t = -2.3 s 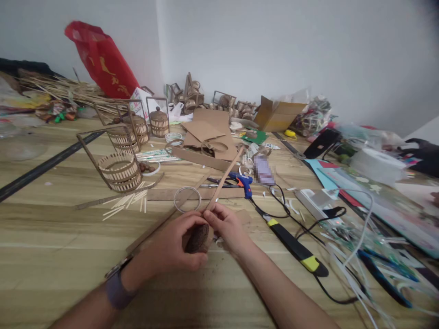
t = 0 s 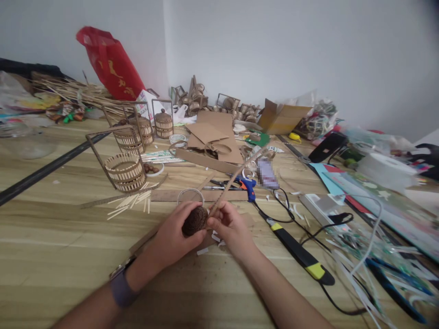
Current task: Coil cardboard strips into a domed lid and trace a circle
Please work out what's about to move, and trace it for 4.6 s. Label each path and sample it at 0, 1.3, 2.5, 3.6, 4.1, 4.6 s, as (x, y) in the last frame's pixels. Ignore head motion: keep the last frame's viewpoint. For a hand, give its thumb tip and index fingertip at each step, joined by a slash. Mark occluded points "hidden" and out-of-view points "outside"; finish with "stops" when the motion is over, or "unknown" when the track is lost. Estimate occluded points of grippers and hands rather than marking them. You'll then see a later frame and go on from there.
coiled cardboard disc: (195, 221) (197, 218) (200, 220) (197, 220) (199, 225) (202, 234)
corrugated cardboard strip: (232, 181) (222, 170) (220, 174) (221, 179) (219, 178) (217, 180)
left hand: (202, 228)/(203, 206) (201, 225)/(201, 196) (202, 232)/(206, 201) (202, 227)/(200, 199) (202, 234)/(206, 204) (200, 243)/(214, 214)
right hand: (206, 219)/(212, 215) (202, 214)/(210, 229) (210, 214)/(217, 226) (206, 214)/(212, 230) (210, 214)/(217, 230) (210, 218)/(218, 233)

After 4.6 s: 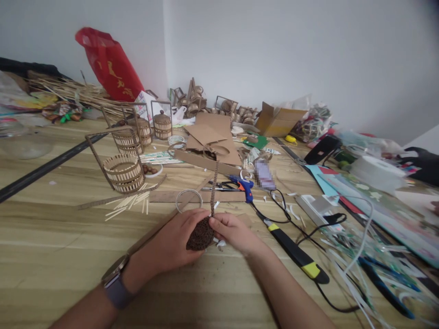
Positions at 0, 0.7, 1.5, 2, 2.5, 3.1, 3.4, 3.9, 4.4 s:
coiled cardboard disc: (201, 234) (196, 223) (203, 207) (197, 213) (198, 216) (199, 222) (199, 217) (196, 219) (195, 219)
corrugated cardboard strip: (215, 181) (221, 190) (233, 194) (234, 198) (232, 204) (226, 212) (223, 215) (216, 220) (216, 227)
left hand: (199, 243)/(213, 214) (199, 232)/(205, 204) (199, 218)/(193, 197) (193, 210)/(193, 208) (192, 218)/(191, 217) (190, 223)/(192, 225) (198, 226)/(200, 198) (192, 228)/(202, 204) (195, 228)/(205, 205)
right hand: (209, 219)/(216, 234) (207, 213)/(213, 231) (215, 205)/(216, 223) (208, 211)/(209, 228) (207, 218)/(203, 221) (203, 226)/(199, 220) (202, 218)/(207, 232) (190, 232)/(200, 238) (188, 235)/(196, 237)

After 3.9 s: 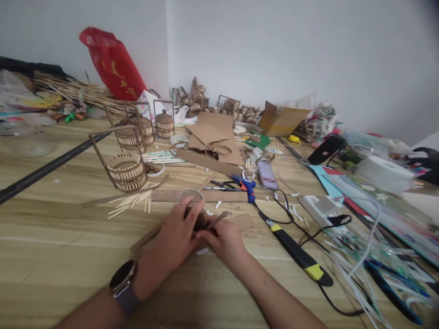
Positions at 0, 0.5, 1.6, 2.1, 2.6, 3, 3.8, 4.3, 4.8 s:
coiled cardboard disc: (198, 218) (197, 219) (197, 227) (200, 242) (201, 246) (197, 230) (202, 239) stops
corrugated cardboard strip: (217, 219) (218, 227) (217, 235) (220, 254) (224, 260) (219, 240) (223, 252) (224, 253) (225, 256)
thin white tape roll: (191, 200) (191, 200) (204, 206) (201, 209) (206, 209) (196, 198) (200, 203) stops
left hand: (193, 228)/(204, 203) (197, 228)/(207, 204) (200, 242)/(206, 207) (199, 266)/(214, 226) (198, 269)/(214, 228) (199, 246)/(206, 214) (199, 257)/(210, 221) (200, 258)/(213, 223) (203, 260)/(215, 223)
right hand: (192, 232)/(202, 237) (190, 235)/(198, 236) (215, 219)/(205, 213) (216, 214)/(206, 211) (222, 204)/(220, 192) (226, 202)/(225, 193) (223, 205)/(215, 201) (221, 210)/(218, 212) (223, 209)/(222, 211)

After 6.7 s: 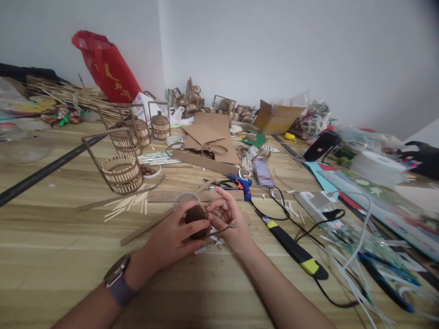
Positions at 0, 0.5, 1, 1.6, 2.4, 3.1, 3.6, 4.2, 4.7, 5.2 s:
left hand: (204, 238)/(208, 224) (204, 238)/(210, 225) (204, 238)/(211, 228) (203, 241)/(212, 231) (207, 241)/(215, 225) (206, 242)/(213, 228) (206, 243)/(210, 224) (206, 245)/(202, 219) (205, 245)/(202, 229) (205, 243)/(200, 234)
right hand: (207, 218)/(215, 189) (208, 216)/(213, 191) (206, 217)/(210, 194) (204, 217)/(209, 197) (216, 210)/(214, 207) (209, 218)/(212, 212) (206, 216)/(210, 213) (206, 214)/(208, 212) (206, 214)/(205, 212) (205, 215)/(203, 210)

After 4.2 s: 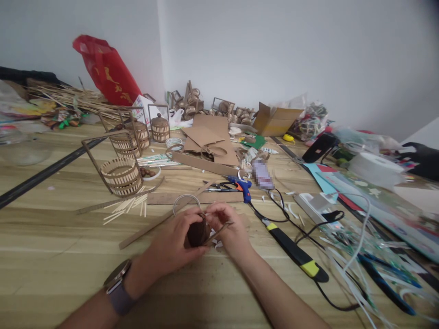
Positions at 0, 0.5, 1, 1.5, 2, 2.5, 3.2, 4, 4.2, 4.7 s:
coiled cardboard disc: (198, 231) (198, 231) (198, 230) (198, 229) (199, 229) (197, 230) (198, 231) (196, 228) (194, 223) (195, 223)
corrugated cardboard strip: (219, 230) (223, 237) (223, 238) (223, 237) (223, 236) (223, 236) (223, 238) (219, 239) (216, 235) (218, 241)
left hand: (205, 248)/(202, 222) (204, 247)/(201, 232) (204, 246)/(199, 237) (204, 244)/(198, 238) (204, 243)/(198, 235) (202, 243)/(197, 236) (203, 242)/(203, 223) (203, 238)/(205, 212) (197, 232)/(203, 210) (193, 231)/(203, 211)
right hand: (205, 216)/(207, 215) (206, 216)/(204, 214) (205, 218)/(202, 212) (204, 217)/(200, 210) (205, 217)/(207, 216) (205, 217)/(200, 217) (202, 220)/(195, 213) (214, 213)/(212, 212) (211, 217)/(211, 220) (201, 222)/(206, 223)

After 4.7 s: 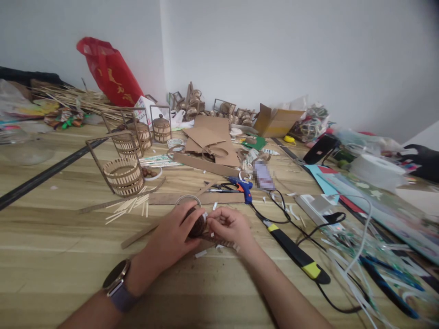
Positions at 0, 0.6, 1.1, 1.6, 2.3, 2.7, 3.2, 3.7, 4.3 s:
corrugated cardboard strip: (219, 241) (221, 243) (220, 244) (221, 247) (222, 249) (224, 248) (224, 250) (223, 244) (222, 251)
right hand: (203, 222)/(207, 224) (201, 223)/(209, 227) (202, 225)/(209, 228) (205, 224)/(209, 229) (208, 223)/(206, 227) (211, 220)/(206, 222) (210, 224)/(208, 228) (214, 220)/(210, 220) (209, 225)/(210, 226)

